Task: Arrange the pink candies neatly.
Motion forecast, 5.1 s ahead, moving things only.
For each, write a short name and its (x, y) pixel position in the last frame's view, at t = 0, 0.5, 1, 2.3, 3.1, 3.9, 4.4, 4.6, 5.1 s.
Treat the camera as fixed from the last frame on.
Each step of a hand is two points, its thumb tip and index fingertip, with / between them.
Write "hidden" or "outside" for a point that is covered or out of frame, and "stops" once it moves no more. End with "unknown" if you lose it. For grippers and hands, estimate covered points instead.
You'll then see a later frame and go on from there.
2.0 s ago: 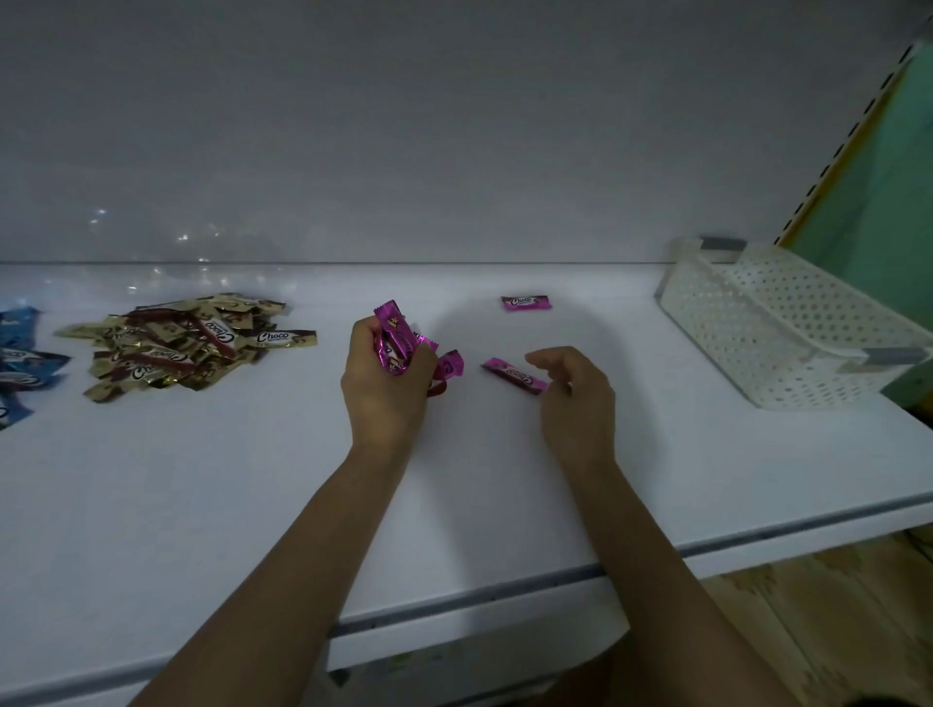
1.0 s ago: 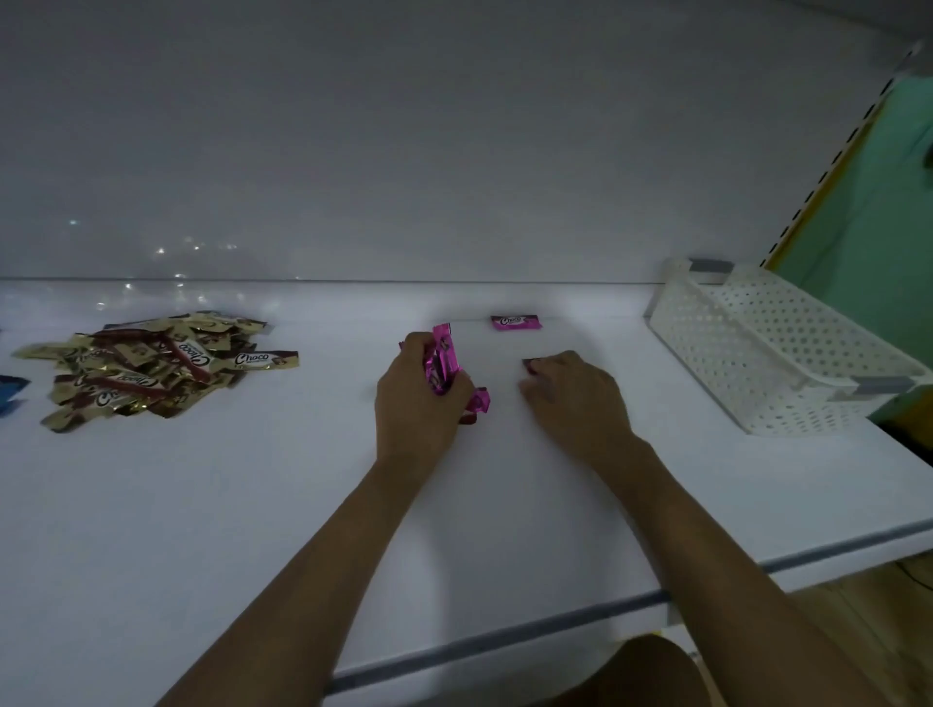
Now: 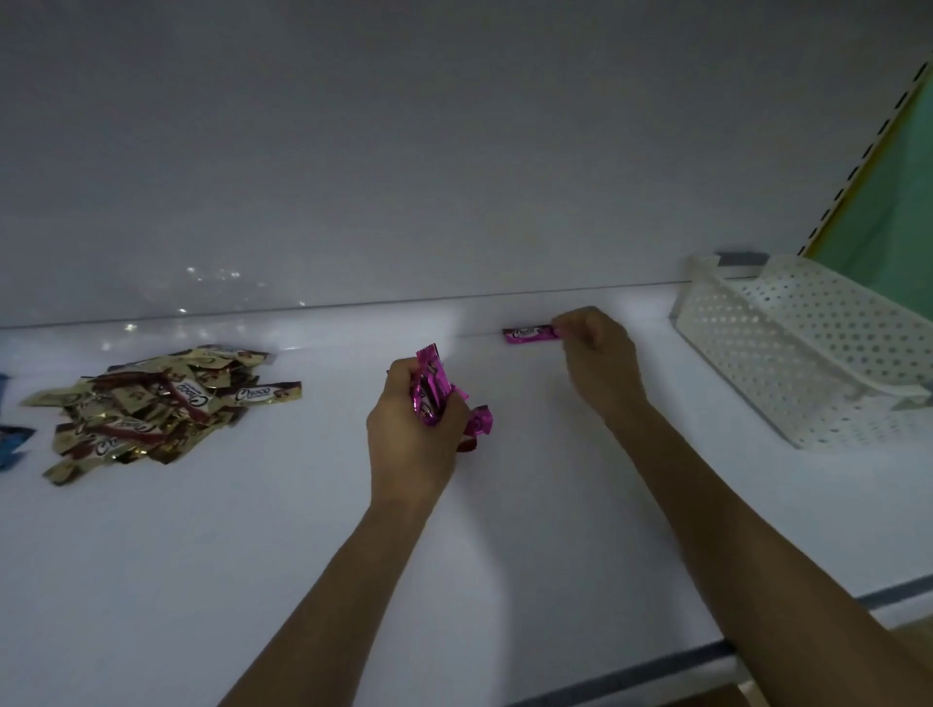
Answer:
pink Choco candy: hidden (471, 414) (526, 364) (494, 418) (495, 407) (582, 350) (583, 342) (585, 342) (593, 344)
right hand: (568, 332)/(555, 324) (488, 395)/(481, 402) (531, 363)/(530, 359) (520, 392)/(512, 380) (541, 409)/(501, 383) (590, 372)/(583, 347) (570, 364)/(572, 337) (570, 365)/(574, 335) (462, 387)/(473, 408)

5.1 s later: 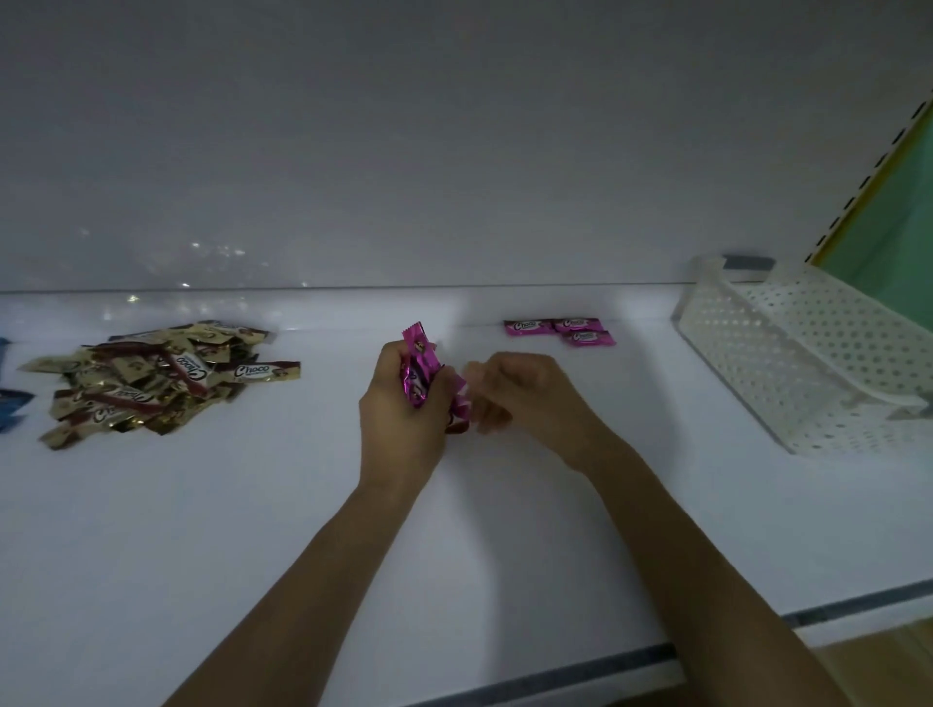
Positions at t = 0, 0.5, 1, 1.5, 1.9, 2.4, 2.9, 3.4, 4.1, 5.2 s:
bunch of pink candies: (426, 373) (404, 370) (416, 371) (418, 371) (417, 370) (421, 372) (460, 398) (460, 410) (454, 404) (455, 403)
pink Choco candy: (459, 407) (489, 393) (518, 383) (514, 388) (528, 381) (533, 347) stops
pink Choco candy: hidden hidden hidden hidden hidden hidden (470, 379) (506, 363) (541, 378) (559, 426)
left hand: (450, 368)/(442, 349) (424, 357)/(422, 345) (432, 360)/(433, 351) (435, 359)/(433, 353) (435, 361)/(432, 352) (440, 362)/(436, 354) (479, 387)/(487, 379) (502, 400)/(490, 380) (486, 400)/(481, 377) (484, 398)/(477, 374)
right hand: (459, 374)/(469, 396) (515, 367)/(510, 357) (547, 363)/(540, 358) (498, 386)/(509, 386) (538, 383)/(535, 362) (510, 372)/(517, 343) (508, 361)/(518, 336) (510, 359)/(501, 361) (576, 362)/(562, 350) (549, 415)/(541, 389)

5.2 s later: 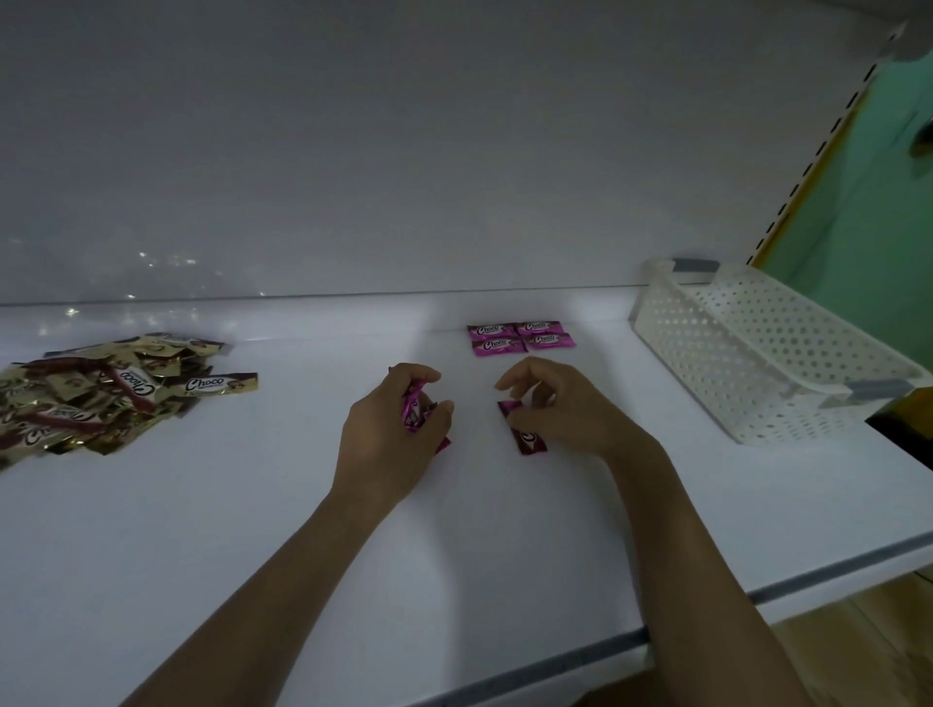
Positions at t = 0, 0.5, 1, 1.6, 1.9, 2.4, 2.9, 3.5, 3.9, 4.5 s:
bunch of pink candies: (417, 408) (416, 408) (414, 405) (371, 400) (369, 403) (357, 391) (376, 394) (398, 402) (407, 406) (405, 405)
pink Choco candy: (522, 427) (521, 401) (508, 372) (508, 362) stops
pink Choco candy: hidden hidden hidden hidden (401, 415) (461, 353) (443, 369) (554, 352) (553, 367) (570, 364)
left hand: (446, 402)/(439, 379) (434, 404)/(437, 381) (431, 401)/(434, 379) (388, 379)/(391, 349) (390, 380)/(396, 350) (389, 378)/(341, 336) (408, 386)/(403, 352) (423, 400)/(412, 364) (428, 405)/(426, 376) (429, 396)/(429, 378)
right hand: (512, 417)/(503, 392) (546, 392)/(523, 400) (527, 388)/(505, 362) (444, 355)/(448, 359) (398, 401)/(402, 427) (493, 337)/(481, 348) (454, 376)/(450, 351) (561, 344)/(567, 334) (570, 365)/(549, 346) (559, 373)/(565, 356)

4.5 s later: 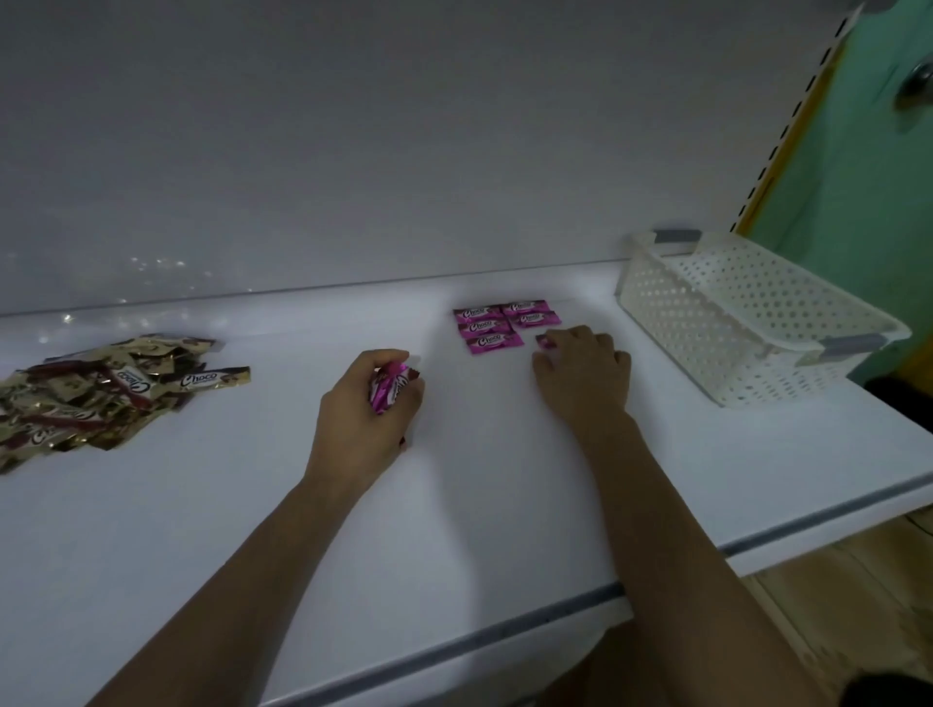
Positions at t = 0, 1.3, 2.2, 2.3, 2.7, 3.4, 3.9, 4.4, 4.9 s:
pink Choco candy: hidden (458, 377) (490, 396) (494, 388) (492, 389) (494, 366) (497, 359) stops
pink Choco candy: hidden hidden hidden hidden (407, 396) (411, 395) (421, 387) (441, 390) (535, 354)
left hand: (412, 376)/(411, 359) (404, 380)/(391, 341) (401, 385)/(374, 327) (400, 387)/(369, 328) (416, 393)/(394, 345) (403, 379)/(395, 348) (422, 391)/(405, 358) (434, 387)/(424, 358) (452, 349)/(469, 360)
right hand: (543, 349)/(550, 332) (469, 358)/(464, 370) (470, 397)/(487, 399) (469, 403)/(490, 380) (518, 396)/(511, 372) (490, 395)/(494, 364) (494, 395)/(485, 369) (521, 376)/(512, 357) (543, 362)/(547, 361)

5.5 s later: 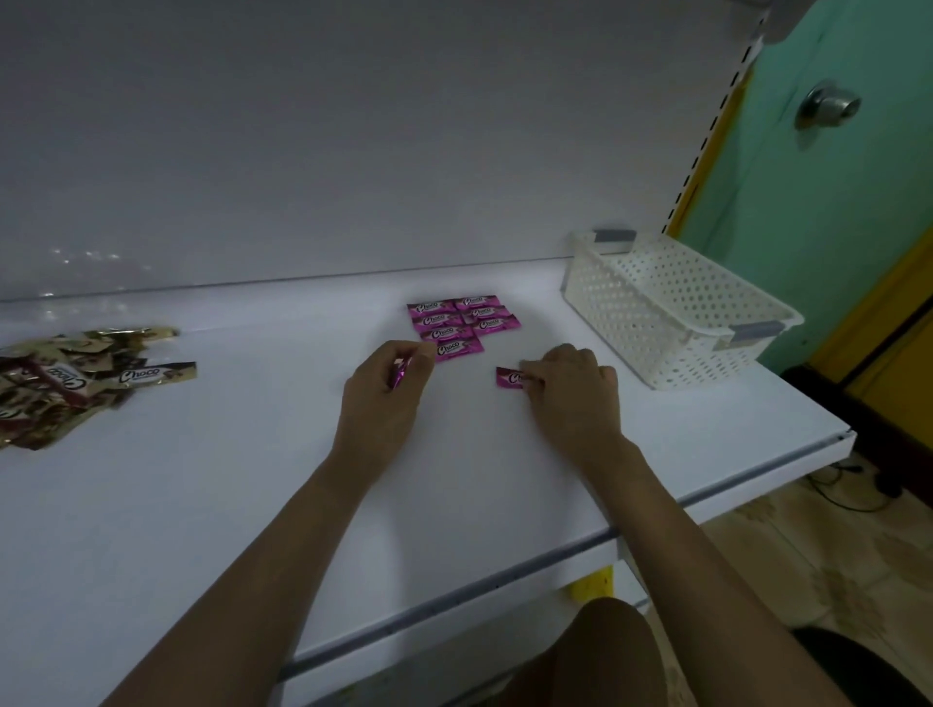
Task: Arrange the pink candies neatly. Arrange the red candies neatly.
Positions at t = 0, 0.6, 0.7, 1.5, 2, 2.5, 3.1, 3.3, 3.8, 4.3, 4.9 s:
pink Choco candy: (519, 379) (507, 340) (507, 339) (504, 337) (504, 337) (504, 337) (504, 337) (504, 337) (504, 337) (504, 337) hidden
pink Choco candy: (398, 370) (398, 370) (399, 368) (451, 374) (457, 385) (464, 370) (459, 364) (456, 363) (443, 369) stops
left hand: (421, 347)/(430, 356) (423, 343)/(432, 360) (421, 342)/(430, 360) (456, 378)/(436, 336) (419, 364)/(415, 338) (394, 360)/(408, 350) (396, 368)/(413, 355) (397, 369)/(414, 356) (403, 368)/(400, 342) outside outside
right hand: (535, 372)/(524, 357) (506, 361)/(494, 345) (509, 360)/(496, 344) (474, 354)/(466, 371) (492, 360)/(497, 339) (462, 401)/(450, 384) (466, 398)/(451, 372) (465, 399)/(449, 366) (415, 400)/(441, 349) outside outside

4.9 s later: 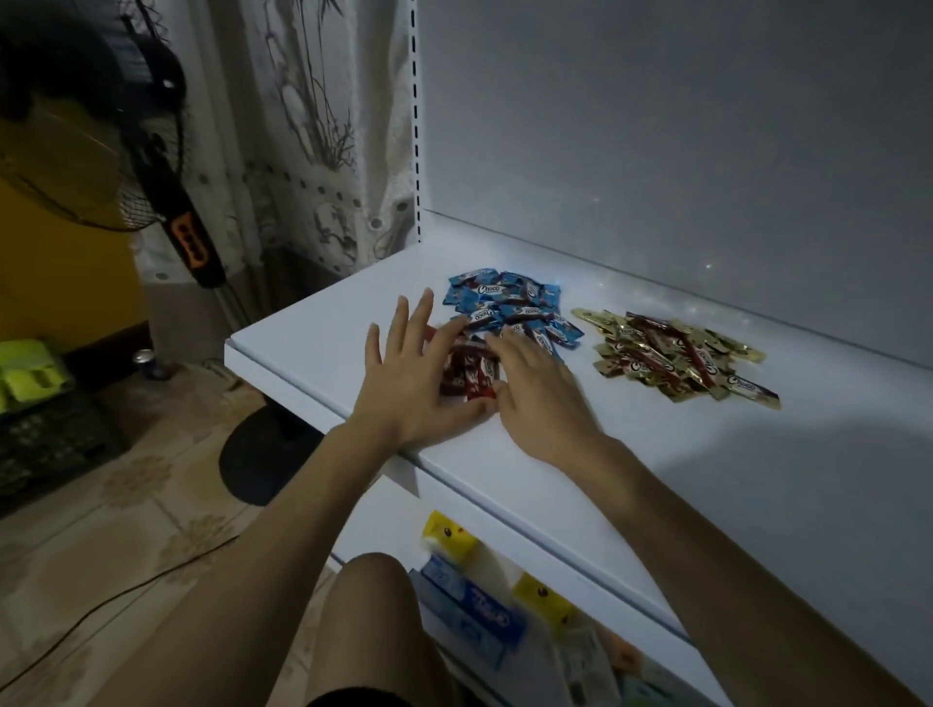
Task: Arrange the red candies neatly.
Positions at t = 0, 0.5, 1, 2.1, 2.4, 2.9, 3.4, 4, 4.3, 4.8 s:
bunch of red candies: (468, 369) (464, 370) (465, 385) (474, 353) (466, 340) (468, 341) (642, 361) outside outside outside
red Choco candy: hidden hidden hidden (464, 433) (461, 417) (502, 373) (649, 395) outside outside outside
left hand: (495, 399)/(466, 310) (492, 397)/(470, 330) (499, 411)/(480, 342) (494, 337)/(487, 331) (483, 314)/(479, 312) (483, 316)/(483, 313) (649, 334)/(659, 342) outside outside outside
right hand: (496, 377)/(488, 327) (507, 384)/(492, 347) (492, 378)/(474, 363) (479, 395)/(503, 364) (459, 418)/(501, 365) (503, 378)/(512, 368) (671, 368)/(660, 348) outside outside outside

